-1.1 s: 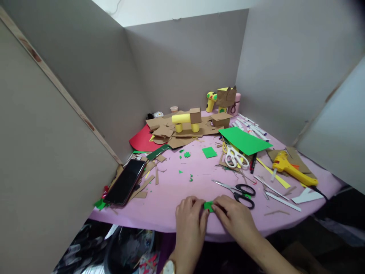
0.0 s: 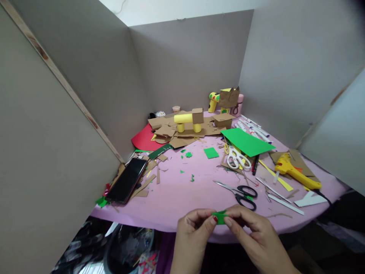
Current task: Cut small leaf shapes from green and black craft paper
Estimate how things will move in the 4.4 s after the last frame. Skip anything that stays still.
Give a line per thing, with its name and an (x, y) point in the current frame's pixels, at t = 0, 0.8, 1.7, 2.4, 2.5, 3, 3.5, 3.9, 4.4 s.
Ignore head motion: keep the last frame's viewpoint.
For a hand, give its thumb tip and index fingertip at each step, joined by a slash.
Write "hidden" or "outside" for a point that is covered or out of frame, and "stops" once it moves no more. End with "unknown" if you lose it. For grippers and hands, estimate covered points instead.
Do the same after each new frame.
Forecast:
left hand: (218, 219)/(216, 215) (219, 218)/(217, 217) (222, 221)/(223, 234) (218, 215)/(216, 227) (217, 214)/(217, 227) (214, 216)/(216, 225) (217, 218)/(216, 220) (218, 222)/(217, 220) (222, 223)/(220, 236)
right hand: (225, 219)/(221, 223) (226, 216)/(226, 229) (225, 219)/(224, 230) (222, 220)/(222, 235) (223, 220)/(222, 235) (219, 225)/(221, 240) (219, 225)/(228, 242) (220, 224)/(224, 239) (225, 217)/(226, 234)

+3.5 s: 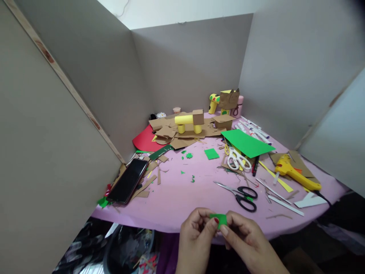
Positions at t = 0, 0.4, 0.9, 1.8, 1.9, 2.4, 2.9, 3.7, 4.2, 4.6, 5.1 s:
small folded green paper piece: (219, 221) (219, 222) (223, 221) (225, 224) (225, 224) (229, 227) (229, 233) (229, 230) (229, 232) (227, 229) (228, 228)
left hand: (218, 218)/(216, 220) (219, 222)/(218, 220) (222, 223)/(221, 236) (220, 229)/(223, 234) (216, 231)/(223, 231) (219, 227)/(220, 226) (227, 230)/(226, 245) (220, 225)/(223, 223) (221, 240)/(228, 242) (224, 241)/(224, 247) (229, 239)/(220, 237)
right hand: (219, 225)/(228, 242) (220, 224)/(225, 239) (225, 218)/(227, 234) (228, 217)/(227, 228) (233, 212)/(233, 224) (227, 219)/(235, 240) (226, 220)/(233, 240) (228, 216)/(225, 217) (229, 239)/(223, 228) (230, 237)/(227, 247) (232, 238)/(228, 244)

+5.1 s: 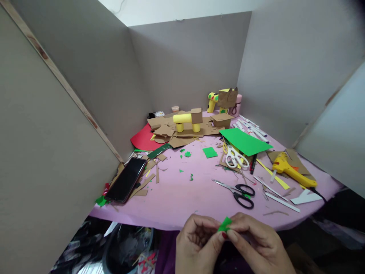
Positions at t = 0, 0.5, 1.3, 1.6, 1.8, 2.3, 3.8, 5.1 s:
small folded green paper piece: (225, 225) (226, 217) (225, 216) (224, 215) (223, 215) (221, 218) stops
left hand: (226, 235)/(217, 234) (221, 221)/(210, 226) (216, 221)/(211, 223) (216, 219)/(221, 230) (216, 219)/(221, 231) (216, 219)/(217, 232) stops
right hand: (229, 234)/(225, 240) (224, 216)/(226, 205) (222, 215)/(225, 223) (220, 217)/(221, 221) (218, 217)/(222, 226) (217, 219)/(221, 233) (219, 216)/(222, 228) (219, 213)/(224, 227)

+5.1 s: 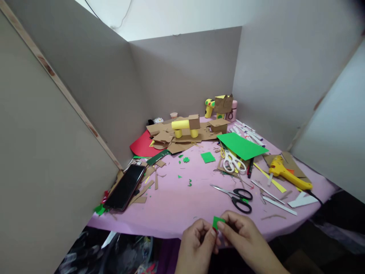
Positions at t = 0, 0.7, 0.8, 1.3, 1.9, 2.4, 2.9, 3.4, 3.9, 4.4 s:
small folded green paper piece: (218, 223) (215, 226) (215, 226) (219, 223) (217, 220) (217, 230) (221, 226) (218, 219) (216, 226) (210, 219)
left hand: (216, 227)/(216, 240) (213, 219)/(214, 235) (211, 220)/(216, 236) (217, 226)/(215, 240) (216, 222)/(213, 236) (217, 226)/(221, 240) (216, 228)/(220, 243) (216, 225)/(218, 238) (218, 232)/(213, 236) (214, 227)/(208, 231)
right hand: (217, 219)/(223, 233) (215, 223)/(222, 241) (216, 220)/(223, 238) (224, 207)/(226, 224) (219, 216)/(227, 235) (217, 226)/(219, 237) (219, 221)/(227, 236) (220, 223)/(220, 221) (217, 222)/(227, 237) (230, 205)/(227, 208)

